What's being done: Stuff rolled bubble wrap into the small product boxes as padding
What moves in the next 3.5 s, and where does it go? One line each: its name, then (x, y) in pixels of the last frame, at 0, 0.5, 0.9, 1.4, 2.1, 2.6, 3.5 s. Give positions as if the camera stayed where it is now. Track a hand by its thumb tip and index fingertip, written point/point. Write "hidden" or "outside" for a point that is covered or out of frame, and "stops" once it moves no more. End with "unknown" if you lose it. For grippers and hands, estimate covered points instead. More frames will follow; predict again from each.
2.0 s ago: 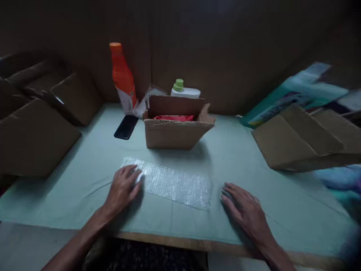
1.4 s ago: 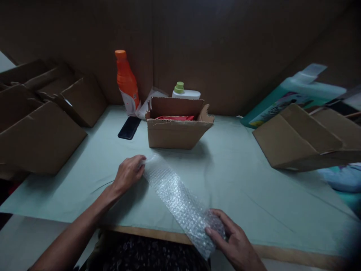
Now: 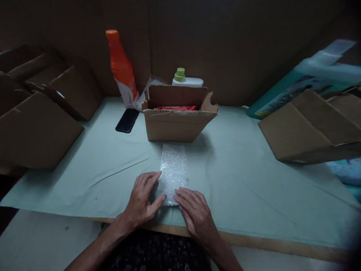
bubble wrap strip: (173, 175) (173, 176) (171, 181) (171, 177) (191, 195) (235, 95) (155, 117)
left hand: (161, 193)/(163, 173) (160, 188)/(164, 173) (158, 196)/(165, 180) (155, 184)/(148, 166) (162, 159)/(167, 135) (152, 126)/(157, 125) (152, 126)/(158, 122)
right hand: (183, 202)/(172, 198) (184, 200)/(180, 190) (177, 197)/(172, 188) (176, 182)/(173, 176) (194, 193)/(191, 189) (240, 96)/(243, 90) (154, 117)/(162, 121)

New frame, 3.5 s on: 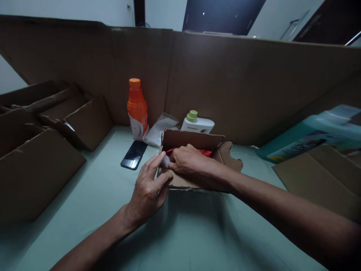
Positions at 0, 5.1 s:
cardboard box with rice cracker bag: (37, 172) (163, 192)
right hand: (165, 163)/(173, 167) (207, 192)/(198, 187)

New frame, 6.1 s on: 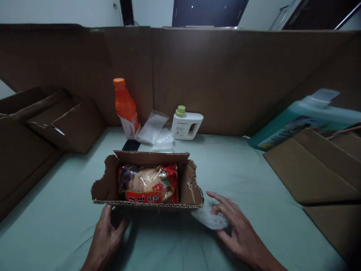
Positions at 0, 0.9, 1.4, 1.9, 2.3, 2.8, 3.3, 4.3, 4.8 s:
cardboard box with rice cracker bag: (149, 184) (172, 150) (172, 150) (172, 150) (172, 150) (172, 150) (172, 150) (176, 157) (175, 157)
bubble wrap strip: (210, 218) (172, 242) outside (210, 221) (172, 222) (168, 218) (171, 221) (181, 221) (169, 229)
left hand: (127, 212)/(122, 203) (139, 213)/(135, 197) (154, 232)/(151, 201) (146, 252)/(147, 248) (126, 208)/(129, 190) (140, 244)/(149, 225) (124, 222)/(124, 215) (153, 174)/(145, 153) (119, 219)/(121, 216)
right hand: (218, 224)/(210, 218) (194, 235)/(193, 220) (173, 227)/(172, 229) (253, 205)/(268, 206) (226, 225)/(229, 210) (213, 228)/(208, 215) (211, 215)/(212, 214) (201, 182)/(203, 166) (213, 244)/(212, 236)

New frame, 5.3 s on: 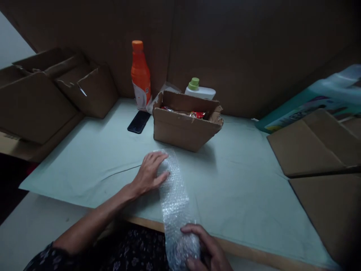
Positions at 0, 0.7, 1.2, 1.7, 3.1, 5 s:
cardboard box with rice cracker bag: (185, 123) (185, 123) (185, 123) (185, 123) (187, 121) (275, 144)
bubble wrap strip: (176, 207) (169, 178) (166, 179) (165, 179) hidden hidden
left hand: (165, 172)/(168, 157) (161, 192)/(161, 169) (159, 194)/(162, 179) (159, 180)/(159, 167) (168, 125)/(174, 124) (251, 156)/(242, 131)
right hand: (189, 251)/(181, 226) (182, 204)/(173, 201) (177, 201)/(171, 194) (172, 194)/(166, 183) unknown

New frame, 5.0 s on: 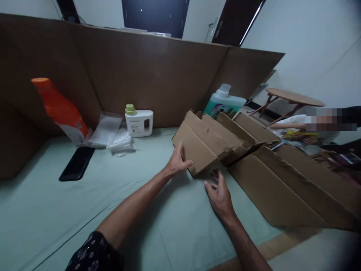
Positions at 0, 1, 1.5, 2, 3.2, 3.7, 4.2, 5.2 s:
cardboard box with rice cracker bag: (206, 143) (217, 140) (213, 138) stops
cardboard box with tissue packs: (17, 143) (17, 143) (17, 143) (17, 143) outside (107, 179) (119, 186) (107, 167)
flat bubble wrap sheet: (105, 129) (105, 129) (105, 129) (105, 129) (105, 129) (105, 129) (105, 128) (172, 156)
left hand: (192, 162)/(181, 140) (213, 164)/(202, 143) (194, 215)/(195, 201) (23, 205)/(22, 187) outside (71, 231)/(63, 199) (83, 231)/(78, 218) (92, 194)/(90, 184)
right hand: (206, 179)/(214, 167) (216, 169)/(222, 159) (210, 171)/(209, 169) (153, 178)/(152, 176) (22, 240)/(16, 200) (150, 165)/(151, 165) (117, 123)/(115, 122) (145, 181)/(145, 172)

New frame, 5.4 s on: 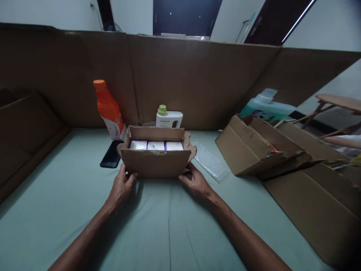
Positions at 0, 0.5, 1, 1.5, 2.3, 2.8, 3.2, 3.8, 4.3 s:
flat bubble wrap sheet: (212, 163) (201, 171) (166, 229) (157, 210) (163, 217) (163, 189) (157, 144) stops
left hand: (137, 170)/(133, 160) (139, 218)/(135, 202) (147, 216)/(136, 192) (143, 219)/(150, 209) (135, 222)/(133, 203) (125, 209)/(136, 199) (134, 139)/(132, 144) (127, 137)/(132, 134) (122, 153)/(115, 133)
right hand: (179, 174)/(177, 162) (216, 186)/(210, 183) (201, 239)/(184, 234) (167, 224)/(159, 214) (189, 211)/(190, 192) (197, 204)/(188, 192) (182, 145)/(175, 150) (188, 138)/(180, 135) (196, 143)/(190, 145)

